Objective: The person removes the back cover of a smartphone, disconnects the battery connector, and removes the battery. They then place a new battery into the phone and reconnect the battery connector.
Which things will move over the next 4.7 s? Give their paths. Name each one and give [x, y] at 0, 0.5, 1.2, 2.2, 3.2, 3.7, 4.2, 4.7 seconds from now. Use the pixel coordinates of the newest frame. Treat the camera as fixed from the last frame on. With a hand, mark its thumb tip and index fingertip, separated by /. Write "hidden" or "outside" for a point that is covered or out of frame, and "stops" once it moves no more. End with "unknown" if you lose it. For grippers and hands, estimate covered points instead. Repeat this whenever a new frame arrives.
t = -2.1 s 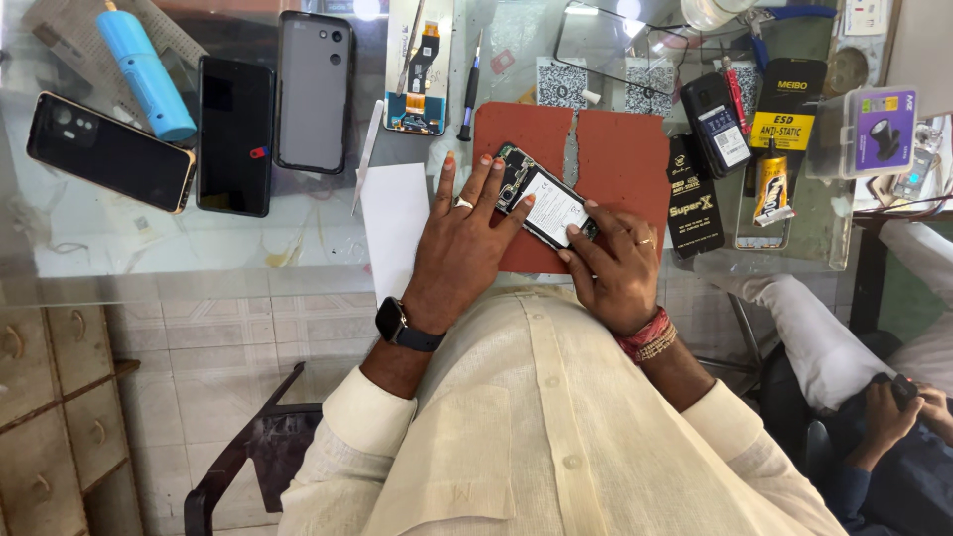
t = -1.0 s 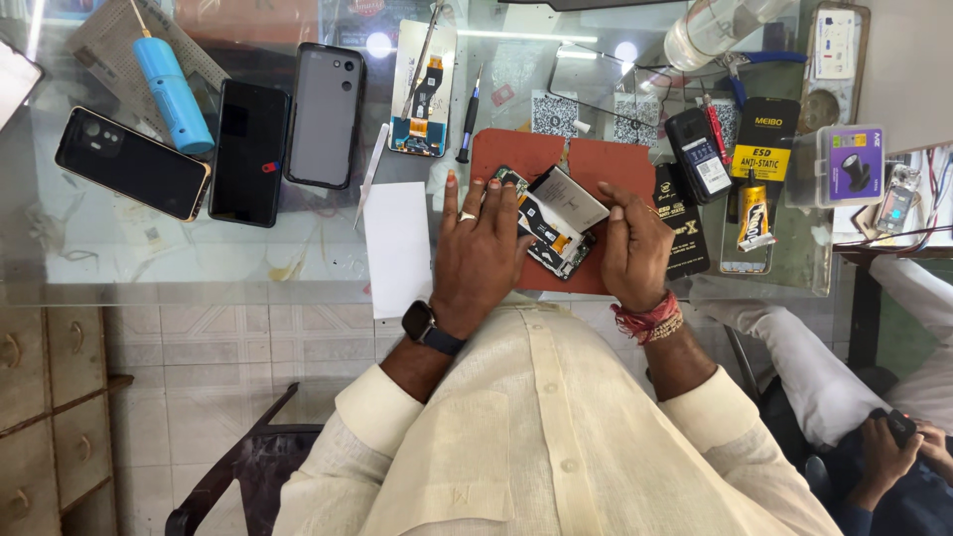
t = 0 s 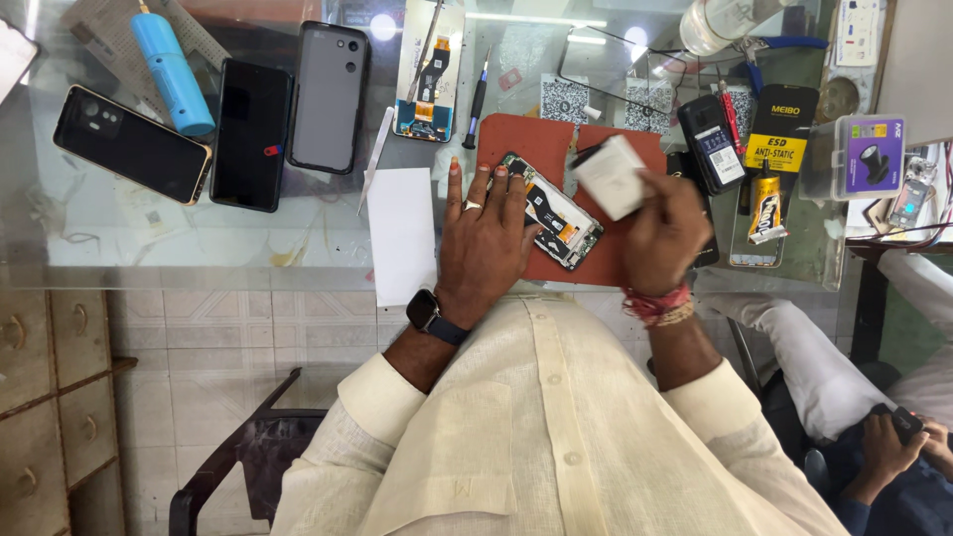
left hand: [538, 228]/[517, 177] [539, 228]/[519, 176] [539, 227]/[515, 175] [537, 225]/[509, 173] [537, 227]/[510, 173] [536, 227]/[511, 175] [496, 204]/[497, 164] [535, 224]/[503, 166]
right hand: [653, 186]/[642, 169] [577, 261]/[566, 251] [598, 258]/[601, 251] [564, 267]/[558, 260] [568, 258]/[571, 259] [569, 290]/[557, 251] [572, 266]/[574, 245] [608, 206]/[658, 180]

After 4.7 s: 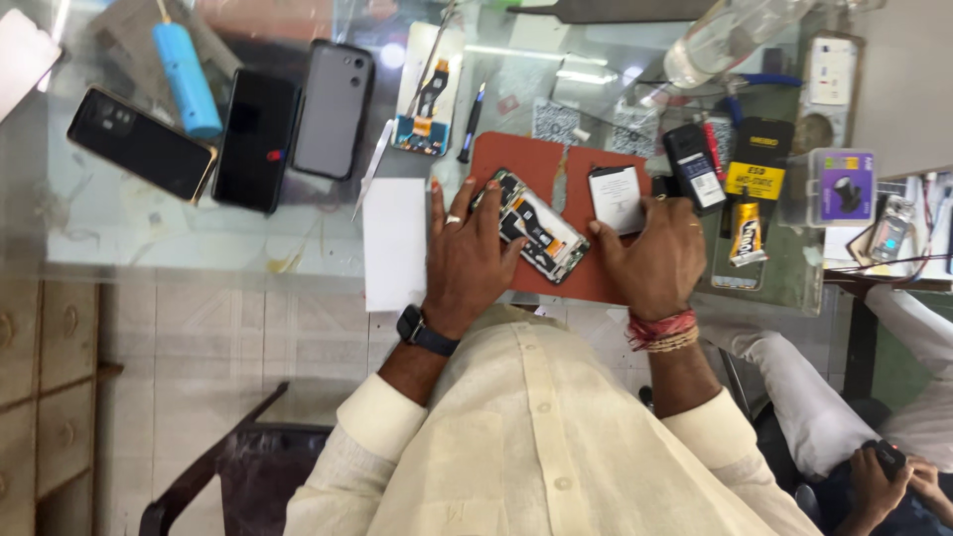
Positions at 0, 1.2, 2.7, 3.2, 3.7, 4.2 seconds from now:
phone battery with white label: [616, 199] [638, 202] [538, 232] stops
left hand: [524, 240]/[495, 184] [506, 229]/[494, 183] [486, 222]/[490, 181] [490, 222]/[490, 184] [517, 236]/[493, 182] [525, 244]/[494, 184]
right hand: [595, 227]/[643, 204] [636, 226]/[636, 210] [539, 264]/[541, 238] [539, 265]/[544, 235] [555, 261]/[543, 241] [575, 254]/[565, 247]

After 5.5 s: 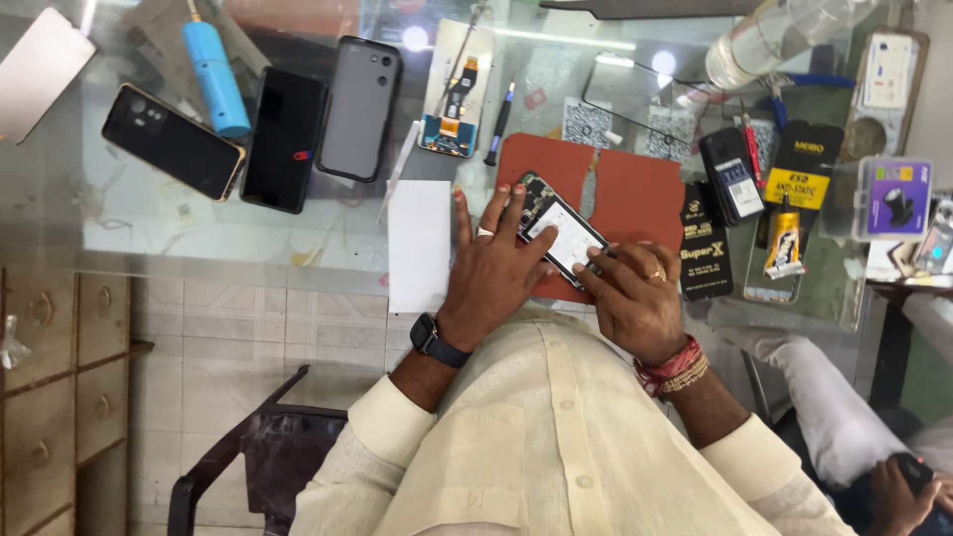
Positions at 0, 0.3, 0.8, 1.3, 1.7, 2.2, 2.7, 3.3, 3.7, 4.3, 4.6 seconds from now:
left hand: [554, 269]/[557, 229] [548, 266]/[530, 211] [553, 264]/[542, 208] [552, 262]/[548, 214] stops
right hand: [600, 286]/[577, 269] [596, 281]/[576, 267] [576, 212]/[565, 193] [576, 216]/[564, 199] [572, 221]/[557, 196] [569, 226]/[555, 195] [576, 219]/[557, 192] [569, 218]/[550, 198] [573, 220]/[551, 200] [574, 229]/[552, 202] [571, 231]/[551, 202]

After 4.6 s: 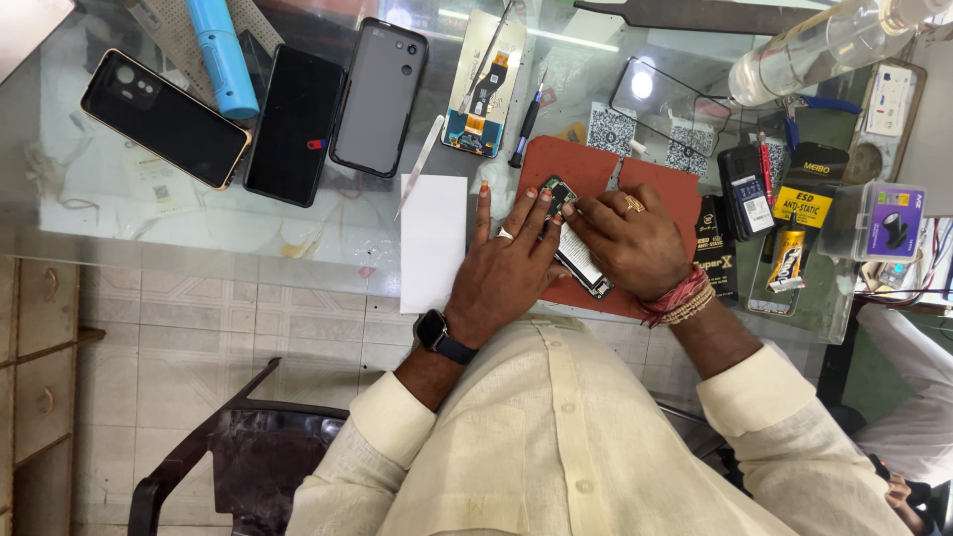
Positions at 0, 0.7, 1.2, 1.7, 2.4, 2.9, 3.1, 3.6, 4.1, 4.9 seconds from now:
phone battery with white label: [576, 247] [577, 246] [575, 248] [568, 248] [579, 245] [580, 245] [579, 243] [582, 243] [668, 232] [682, 233]
left hand: [568, 274]/[557, 221] [567, 269]/[554, 215] [556, 265]/[542, 194] [572, 268]/[529, 180] [570, 280]/[534, 187] [569, 277]/[538, 187] [569, 276]/[540, 188] [569, 275]/[537, 187] [570, 277]/[547, 205] [570, 266]/[542, 192]
right hand: [584, 237]/[567, 207] [582, 216]/[576, 195] [575, 236]/[565, 224] [556, 249]/[548, 235] [605, 254]/[597, 238] [637, 273]/[620, 255] [636, 268]/[622, 254] [621, 267]/[624, 247] [693, 250]/[694, 240] [583, 223]/[572, 214]

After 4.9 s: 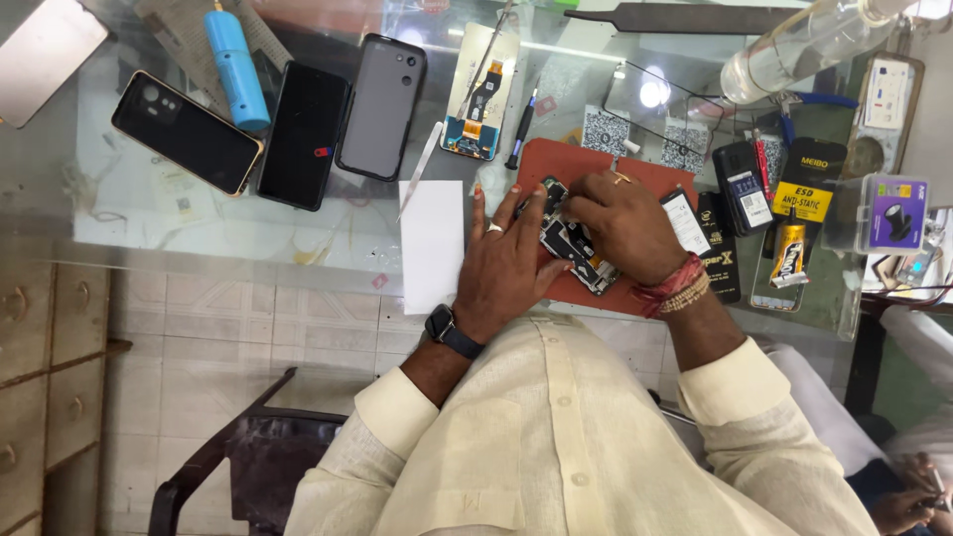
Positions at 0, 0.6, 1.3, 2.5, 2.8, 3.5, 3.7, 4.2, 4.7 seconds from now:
left hand: [570, 265]/[540, 193] [562, 266]/[549, 205] [553, 268]/[551, 207] [551, 261]/[553, 209] [550, 261]/[552, 211] [549, 255]/[552, 211] [543, 250]/[550, 209] [535, 247]/[545, 208] [533, 248]/[547, 204]
right hand: [581, 222]/[569, 213] [564, 232]/[592, 217] [569, 230]/[568, 212] [567, 235]/[567, 209] [567, 236]/[567, 210] [564, 233]/[567, 213] [559, 238]/[562, 212] [575, 223]/[573, 207] [571, 238]/[565, 210]

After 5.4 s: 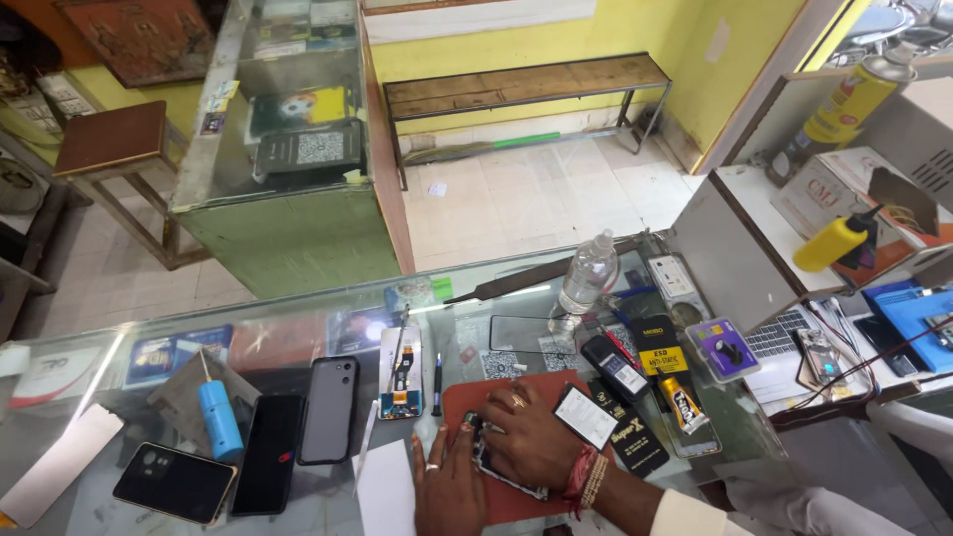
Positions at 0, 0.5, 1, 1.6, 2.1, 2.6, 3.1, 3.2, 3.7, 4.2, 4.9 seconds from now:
left hand: [475, 456]/[468, 417] [470, 470]/[468, 433] [487, 472]/[488, 440] [497, 473]/[493, 445] stops
right hand: [493, 458]/[489, 439] [494, 454]/[487, 440] [557, 455]/[547, 445] [556, 494]/[542, 481] [554, 492]/[538, 480] [551, 497]/[532, 480] [549, 496]/[537, 487] [548, 494]/[536, 485] [545, 496]/[527, 479] [541, 492]/[521, 475] [531, 488]/[514, 469]

